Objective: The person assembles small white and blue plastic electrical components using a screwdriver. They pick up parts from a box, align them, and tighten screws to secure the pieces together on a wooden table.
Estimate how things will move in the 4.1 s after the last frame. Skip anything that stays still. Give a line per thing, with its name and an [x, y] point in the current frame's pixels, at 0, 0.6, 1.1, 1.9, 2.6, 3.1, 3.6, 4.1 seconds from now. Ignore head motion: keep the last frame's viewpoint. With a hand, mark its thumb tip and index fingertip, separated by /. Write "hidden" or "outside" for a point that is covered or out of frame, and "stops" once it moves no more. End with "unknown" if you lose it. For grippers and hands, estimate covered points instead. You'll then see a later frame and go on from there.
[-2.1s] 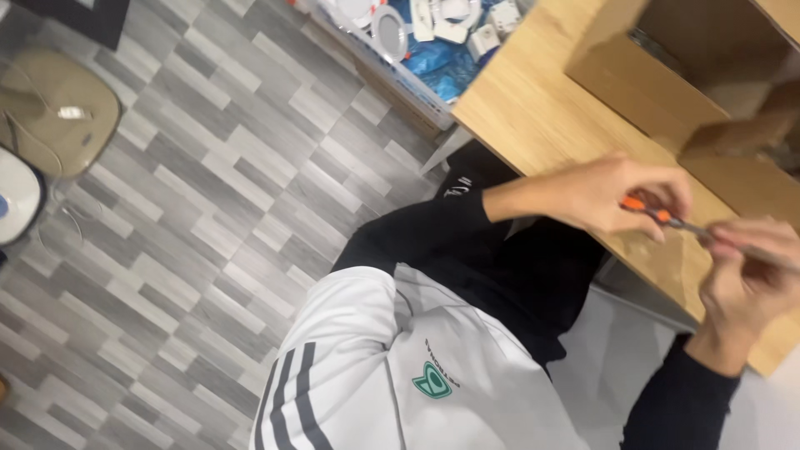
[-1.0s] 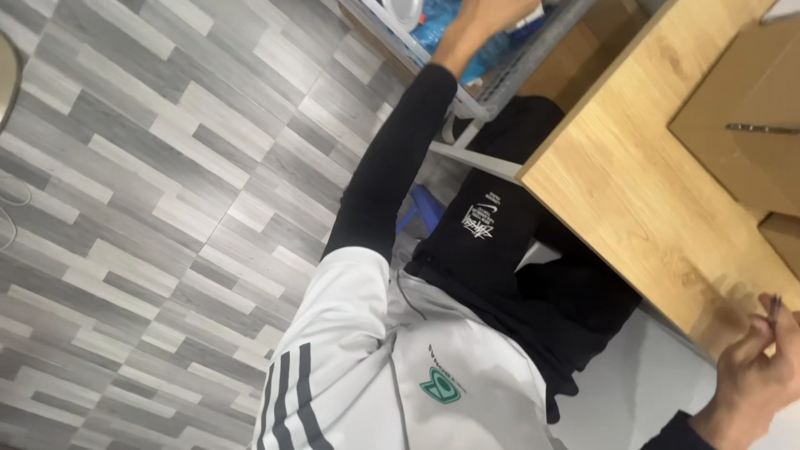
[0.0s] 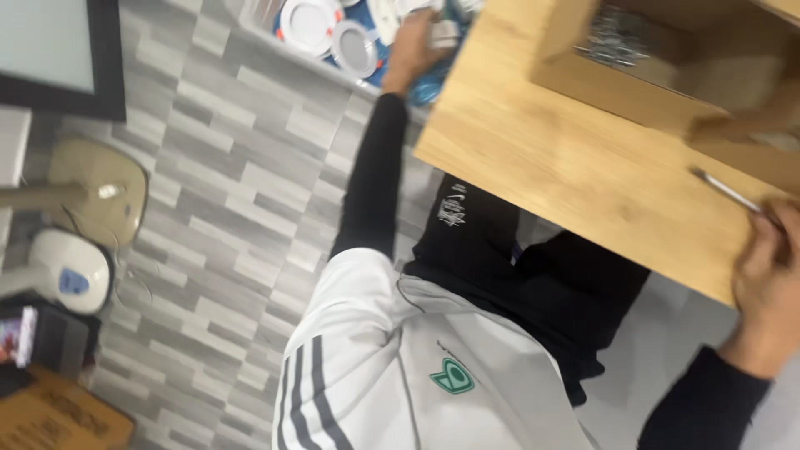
white and blue electrical socket: [444, 34] [393, 81] [673, 249] [685, 243] [690, 242] [698, 246] [693, 249] [685, 247]
white plastic gland cap: hidden hidden [626, 243] [658, 227] [667, 226] [668, 230] [669, 234] [670, 238]
left hand: [451, 53]/[441, 14] [401, 106]/[376, 57] [652, 272]/[693, 239] [690, 251]/[711, 241] [705, 258]/[717, 238] [708, 254]/[725, 244] [687, 246]/[718, 263] [693, 266]/[745, 245]

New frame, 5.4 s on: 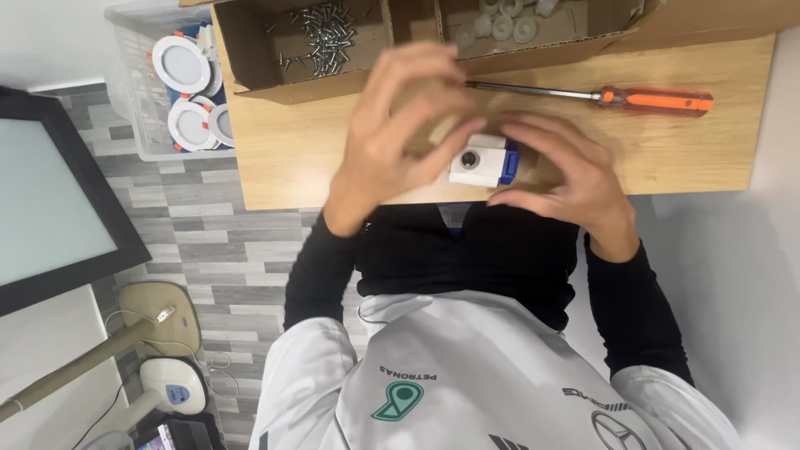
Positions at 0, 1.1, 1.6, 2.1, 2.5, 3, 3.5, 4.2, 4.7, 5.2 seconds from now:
orange-handled screwdriver: [590, 96] [635, 207] [634, 201] [626, 205] [621, 206] [623, 206] [619, 198] [622, 208] stops
white and blue electrical socket: [482, 161] [469, 146] stops
left hand: [483, 122]/[469, 104] [486, 170]/[487, 132] stops
right hand: [492, 200]/[508, 126] [729, 220]/[728, 207] [729, 212]/[721, 200] [684, 224]/[705, 213] [700, 206]/[682, 206] [710, 213]/[686, 197] [693, 216]/[687, 190] [709, 212]/[681, 200] [680, 220]/[702, 204] [678, 226]/[706, 211]

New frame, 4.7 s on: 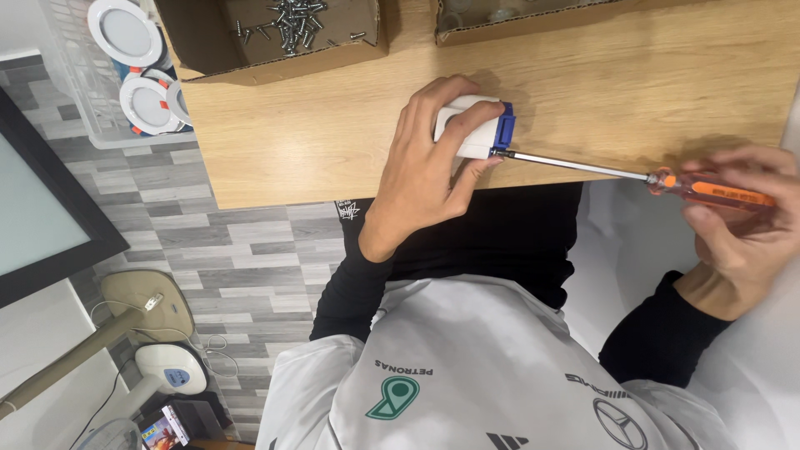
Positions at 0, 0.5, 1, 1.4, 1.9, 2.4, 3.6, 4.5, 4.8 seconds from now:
orange-handled screwdriver: [642, 177] [642, 181] [644, 181] [646, 182] [641, 187] [642, 183] [660, 188] [670, 172] [653, 177]
left hand: [496, 151]/[496, 108] [496, 151]/[496, 108] [497, 151]/[496, 108] [495, 152]/[495, 108] [493, 154]/[494, 108] [488, 157]/[491, 104] [435, 112]/[431, 107] [520, 168]/[498, 107] [506, 160]/[493, 137]
right hand: [701, 195]/[727, 176] [699, 201]/[732, 184] [700, 201]/[722, 192] [731, 186]/[714, 182] [742, 184]/[718, 183] [734, 190]/[715, 176] [727, 223]/[748, 217] [770, 199]/[781, 188] [748, 199]/[760, 187]

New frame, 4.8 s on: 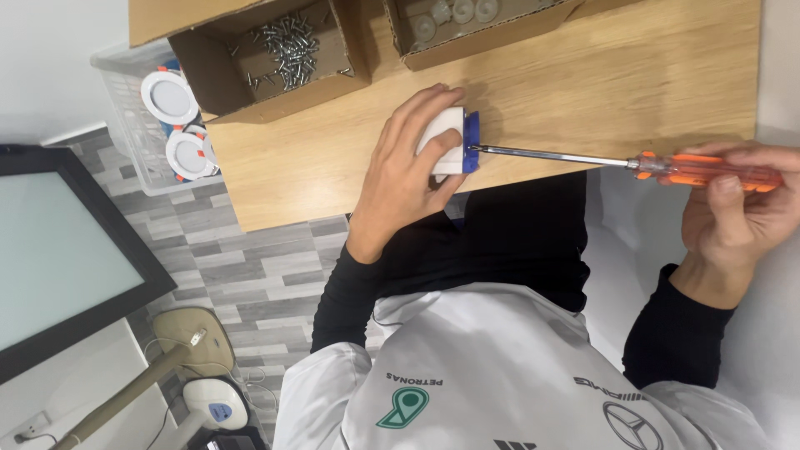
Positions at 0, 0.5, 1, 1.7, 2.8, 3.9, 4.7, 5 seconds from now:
orange-handled screwdriver: [630, 164] [626, 167] [625, 171] [613, 169] [605, 166] [615, 162] [611, 155] [618, 149]
small metal screw: [472, 148] [472, 157] [473, 161] [472, 157] [464, 148] [473, 144] [476, 124] [475, 122]
left hand: [475, 160]/[459, 140] [480, 167]/[470, 136] [478, 166]/[471, 135] [480, 166]/[472, 134] [490, 170]/[475, 131] [491, 179]/[477, 126] [466, 159]/[469, 125] [466, 156]/[470, 127]
right hand: [723, 172]/[735, 160] [716, 172]/[724, 161] [714, 172]/[710, 160] [677, 189]/[686, 159] [651, 179]/[675, 166] [659, 171]/[682, 161] [690, 149]/[672, 147] [672, 158]/[691, 150]

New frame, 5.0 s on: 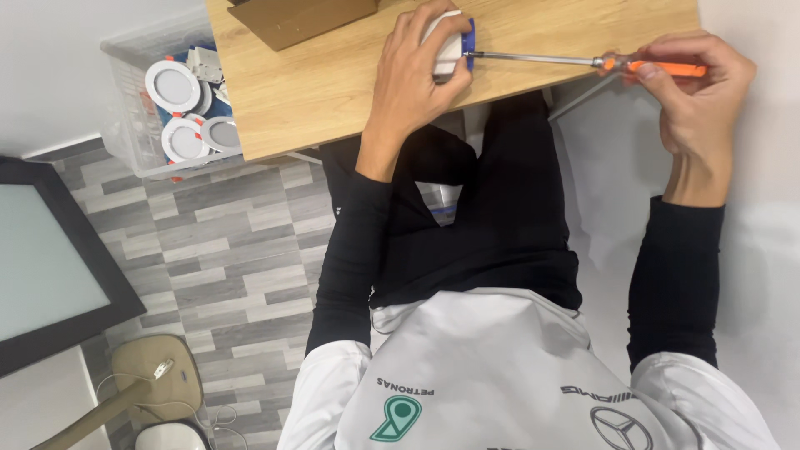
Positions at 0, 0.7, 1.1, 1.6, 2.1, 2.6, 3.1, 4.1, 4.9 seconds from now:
orange-handled screwdriver: [591, 63] [600, 51] [594, 44] [589, 16] outside outside [599, 14] [591, 31] [588, 41]
white and blue electrical socket: [450, 44] [451, 52] [447, 48] [435, 44] [429, 37] [429, 37] [429, 40] [435, 22] [440, 18]
small metal screw: [468, 54] [467, 49] [467, 43] [457, 23] outside hidden hidden hidden hidden
left hand: [463, 62]/[467, 30] [461, 64]/[467, 32] [462, 58]/[462, 28] [451, 35]/[450, 18] outside [396, 0]/outside [453, 56]/[431, 7] [454, 42]/[453, 15] [453, 38]/[462, 7]
right hand: [637, 59]/[651, 53] [636, 60]/[657, 45] [652, 21]/[651, 30] outside [621, 7]/outside outside outside outside [640, 37]/[665, 19]

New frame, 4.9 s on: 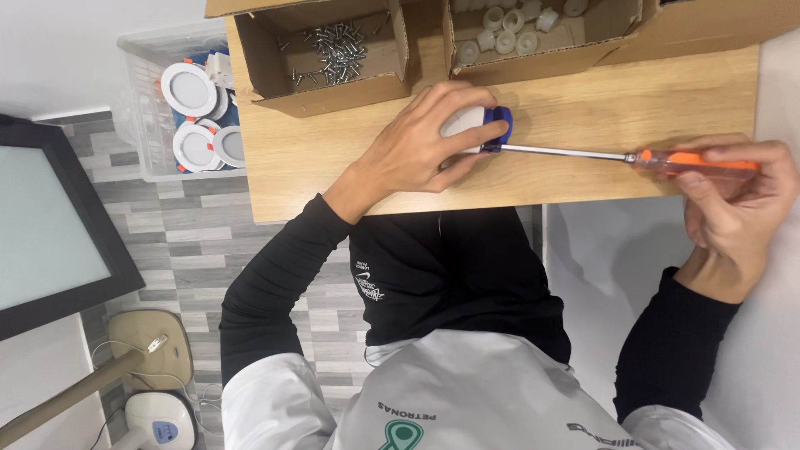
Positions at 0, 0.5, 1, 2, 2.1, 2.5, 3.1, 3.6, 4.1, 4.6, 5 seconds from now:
orange-handled screwdriver: [629, 157] [622, 153] [618, 157] [617, 154] [618, 157] [617, 157] [620, 152] [630, 150] [630, 140] [634, 152] [639, 151]
right hand: [685, 172]/[716, 159] [683, 161]/[690, 150] [682, 156]/[680, 148] [697, 143]/[674, 145] [686, 149]/[678, 148] [684, 160]/[678, 142] [693, 159]/[683, 142] [679, 166]/[705, 147] [681, 146]/[709, 132] [706, 154]/[714, 149] [698, 164]/[716, 161]

